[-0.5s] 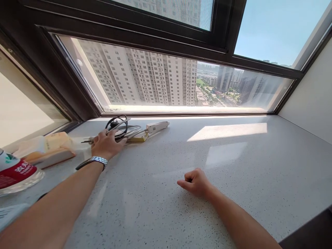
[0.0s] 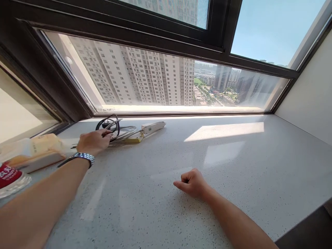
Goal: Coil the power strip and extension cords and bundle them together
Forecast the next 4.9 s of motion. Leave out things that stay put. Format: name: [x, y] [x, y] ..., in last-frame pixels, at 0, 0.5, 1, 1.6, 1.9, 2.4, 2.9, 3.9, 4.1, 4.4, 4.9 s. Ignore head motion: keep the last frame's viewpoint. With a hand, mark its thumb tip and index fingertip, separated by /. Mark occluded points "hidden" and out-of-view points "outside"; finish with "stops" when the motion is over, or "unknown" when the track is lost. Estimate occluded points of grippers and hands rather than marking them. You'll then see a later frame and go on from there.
yellowish power strip with black cord: [131, 139] [122, 141] [122, 143] [129, 141] [130, 141] [147, 142] [162, 142] [157, 137] [195, 153] [217, 158] [211, 156]
white power strip with grey cord: [153, 128] [153, 128] [153, 128] [153, 128] [153, 129] [162, 128] [148, 128] stops
left hand: [117, 130]/[115, 134] [109, 49]/[102, 55] [199, 139]/[198, 154] [131, 139]/[120, 132] [115, 142]/[113, 146] [110, 140]/[108, 145] [151, 143]/[151, 142] [158, 144]/[149, 135] [186, 164]/[181, 157] [179, 159]/[179, 151] [165, 151]/[162, 142]
right hand: [175, 184]/[190, 186] [176, 182]/[190, 185] [206, 161]/[192, 154] [232, 153]/[229, 171] [271, 159]/[266, 180] unknown

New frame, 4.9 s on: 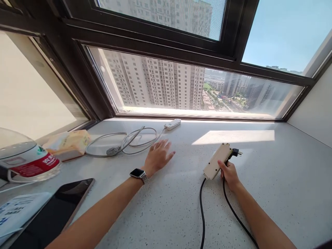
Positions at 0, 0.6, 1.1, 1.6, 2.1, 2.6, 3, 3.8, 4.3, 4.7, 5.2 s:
yellowish power strip with black cord: [217, 161] [188, 176] [183, 172] [179, 167] [175, 163] [175, 161] [180, 166] [179, 167] [178, 170] [179, 168] [176, 177]
left hand: [174, 152]/[171, 143] [190, 181]/[187, 180] [183, 172]/[180, 177] [183, 172]/[179, 174] [181, 171]/[176, 170] [180, 172]/[175, 168] [183, 175]/[179, 171] [178, 176]/[177, 170] [161, 163]/[167, 168] [129, 155]/[130, 165] [139, 158]/[147, 162]
right hand: [218, 160]/[221, 170] [195, 168]/[199, 175] [205, 166]/[212, 174] [182, 199]/[190, 202] [186, 201]/[195, 204] [188, 192]/[194, 199] [185, 192]/[192, 197] [203, 171]/[203, 181] [178, 238]/[184, 230] [222, 167]/[225, 166] [236, 156]/[241, 151]

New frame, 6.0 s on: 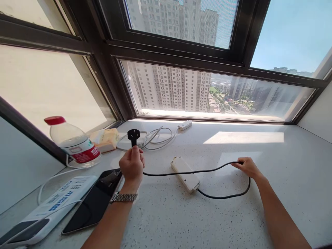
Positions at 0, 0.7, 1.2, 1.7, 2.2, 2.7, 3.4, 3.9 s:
yellowish power strip with black cord: [185, 174] [177, 170] [175, 174] [176, 175] [176, 175] [166, 174] [163, 173] [162, 173]
left hand: [137, 145]/[141, 153] [197, 168]/[194, 179] [197, 167]/[194, 180] [125, 154]/[132, 161] [123, 143]/[128, 163] [197, 175]/[194, 194] [224, 221]/[213, 214] [219, 200]/[206, 208]
right hand: [229, 164]/[240, 168] [236, 151]/[239, 159] [219, 162]/[225, 170] [232, 173]/[236, 190] [228, 156]/[232, 164] [223, 162]/[217, 166] [232, 174]/[204, 167] [229, 165]/[204, 165]

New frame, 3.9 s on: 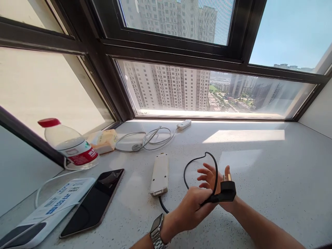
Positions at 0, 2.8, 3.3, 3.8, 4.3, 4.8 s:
yellowish power strip with black cord: [160, 174] [224, 171] [223, 172] [221, 171] [230, 158] [233, 174]
left hand: [218, 201]/[205, 209] [79, 132]/[117, 160] [148, 139]/[152, 168] [186, 138]/[178, 163] [208, 144]/[202, 164] [220, 161]/[211, 197]
right hand: [228, 165]/[202, 165] [227, 173]/[227, 155] [225, 159]/[233, 167] [228, 155]/[227, 158] [233, 156]/[236, 146] [227, 181]/[235, 162]

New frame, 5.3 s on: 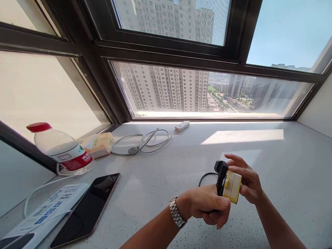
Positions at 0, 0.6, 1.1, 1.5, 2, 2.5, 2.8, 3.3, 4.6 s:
yellowish power strip with black cord: [232, 187] [242, 214] [232, 179] [231, 184] [229, 186] [226, 192] [224, 193] [214, 169] [217, 172]
left hand: [227, 199]/[219, 226] [239, 244]/[221, 241] [244, 211]/[232, 168] [234, 180]/[228, 181] [225, 169]/[221, 171] [219, 165]/[211, 172] [222, 169]/[218, 172] [200, 146]/[197, 154] [209, 154]/[202, 161]
right hand: [243, 192]/[229, 170] [260, 245]/[222, 184] [240, 182]/[230, 157] [236, 183]/[229, 154] [228, 174]/[226, 157] [219, 173]/[219, 164] [218, 176]/[220, 163] [223, 160]/[215, 170] [220, 170]/[214, 173]

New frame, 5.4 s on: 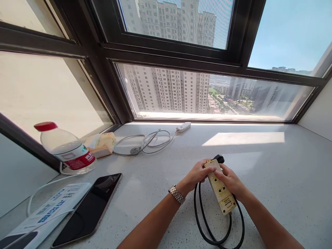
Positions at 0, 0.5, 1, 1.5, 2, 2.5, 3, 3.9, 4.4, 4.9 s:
yellowish power strip with black cord: [220, 187] [219, 191] [219, 187] [221, 187] [219, 193] [221, 191] [220, 198] [296, 162] [293, 162] [290, 161]
left hand: [217, 167]/[216, 165] [217, 165]/[218, 162] [219, 164]/[218, 166] [218, 164]/[216, 169] [220, 168]/[220, 171] [219, 168]/[217, 171] [220, 173]/[218, 176] [206, 159]/[204, 163] [205, 160]/[204, 164] [165, 155]/[160, 148]
right hand: [215, 170]/[210, 167] [214, 171]/[208, 166] [215, 168]/[211, 169] [215, 166]/[215, 169] [218, 169]/[223, 155] [217, 170]/[221, 166] [217, 177]/[215, 172] [302, 165]/[312, 168] unknown

